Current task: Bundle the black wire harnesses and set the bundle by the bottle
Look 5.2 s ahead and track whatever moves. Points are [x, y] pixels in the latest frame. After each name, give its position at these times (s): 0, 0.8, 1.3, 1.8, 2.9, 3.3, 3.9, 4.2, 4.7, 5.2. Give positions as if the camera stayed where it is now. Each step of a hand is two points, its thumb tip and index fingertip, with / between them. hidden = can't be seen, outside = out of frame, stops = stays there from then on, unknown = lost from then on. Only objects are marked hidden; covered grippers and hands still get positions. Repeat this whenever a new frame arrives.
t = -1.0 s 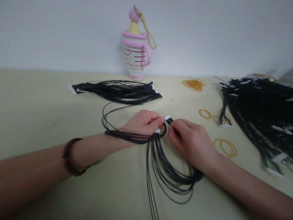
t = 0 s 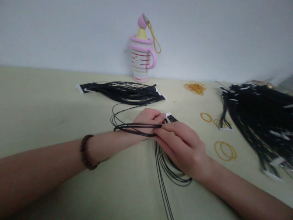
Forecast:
black wire harness with white connectors: [160, 150] [162, 150] [164, 144] [164, 144] [164, 148] [165, 149] [164, 150] stops
left hand: [169, 116]/[162, 126] [170, 117]/[162, 127] [169, 116]/[161, 127] [169, 115]/[161, 126] [168, 117]/[163, 128] [169, 118]/[164, 128] [169, 120]/[163, 130] [170, 121]/[163, 131] stops
right hand: [163, 140]/[156, 134] [166, 144]/[161, 143] [216, 105]/[208, 98] unknown

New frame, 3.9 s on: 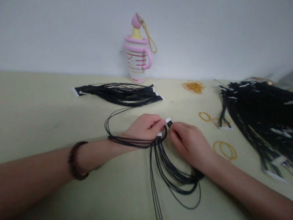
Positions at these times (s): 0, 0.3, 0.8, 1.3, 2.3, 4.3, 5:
black wire harness with white connectors: [162, 153] [162, 153] [162, 153] [161, 154] [158, 136] [158, 143] [158, 142]
left hand: [166, 122]/[160, 132] [167, 122]/[160, 133] [167, 123]/[160, 133] [167, 124]/[161, 134] [166, 115]/[162, 127] [165, 115]/[161, 125] [164, 115]/[160, 123]
right hand: [170, 132]/[172, 139] [168, 131]/[169, 135] [170, 131]/[171, 134] [169, 131]/[169, 136] [156, 157]/[154, 155] [179, 127]/[182, 137] [178, 136]/[181, 146]

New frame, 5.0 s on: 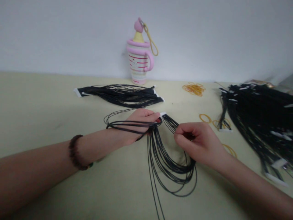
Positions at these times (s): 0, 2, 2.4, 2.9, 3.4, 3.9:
right hand: [178, 137]/[181, 146] [178, 134]/[182, 145] [177, 135]/[181, 145] [178, 135]/[181, 145] [179, 131]/[182, 141] [179, 133]/[180, 141]

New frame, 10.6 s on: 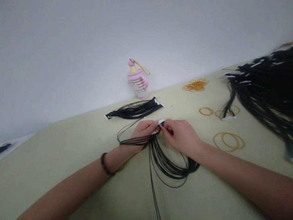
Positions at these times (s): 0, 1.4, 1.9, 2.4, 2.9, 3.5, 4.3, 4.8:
black wire harness with white connectors: [157, 147] [159, 154] [143, 126] [149, 137] [151, 142] [157, 149] stops
left hand: [161, 123]/[158, 131] [162, 127]/[160, 137] [141, 108]/[141, 113] unknown
right hand: [165, 128]/[167, 133] [164, 128]/[168, 134] [164, 132]/[163, 129] [154, 144]/[150, 142] [147, 146]/[145, 145] [154, 143]/[153, 143] [192, 98]/[191, 101] [169, 135]/[174, 141]

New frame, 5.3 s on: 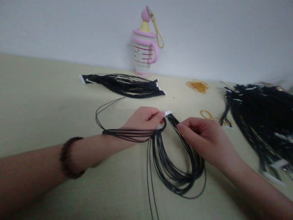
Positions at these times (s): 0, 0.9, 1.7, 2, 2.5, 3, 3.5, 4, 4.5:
black wire harness with white connectors: [159, 147] [159, 148] [159, 157] [159, 156] [159, 156] [159, 156] [158, 160] [158, 141] [159, 135]
left hand: [165, 113]/[161, 125] [166, 113]/[160, 126] [170, 121]/[163, 132] [169, 120]/[162, 132] [170, 120]/[162, 132] [171, 120]/[163, 132] [171, 125]/[163, 136] [167, 112]/[160, 123] [165, 109]/[158, 119]
right hand: [178, 126]/[184, 139] [179, 128]/[186, 141] [177, 131]/[179, 138] [176, 133]/[178, 138] [176, 134]/[179, 140] [176, 133]/[180, 141] [175, 133]/[176, 139] [183, 128]/[180, 125] [161, 163]/[160, 160]

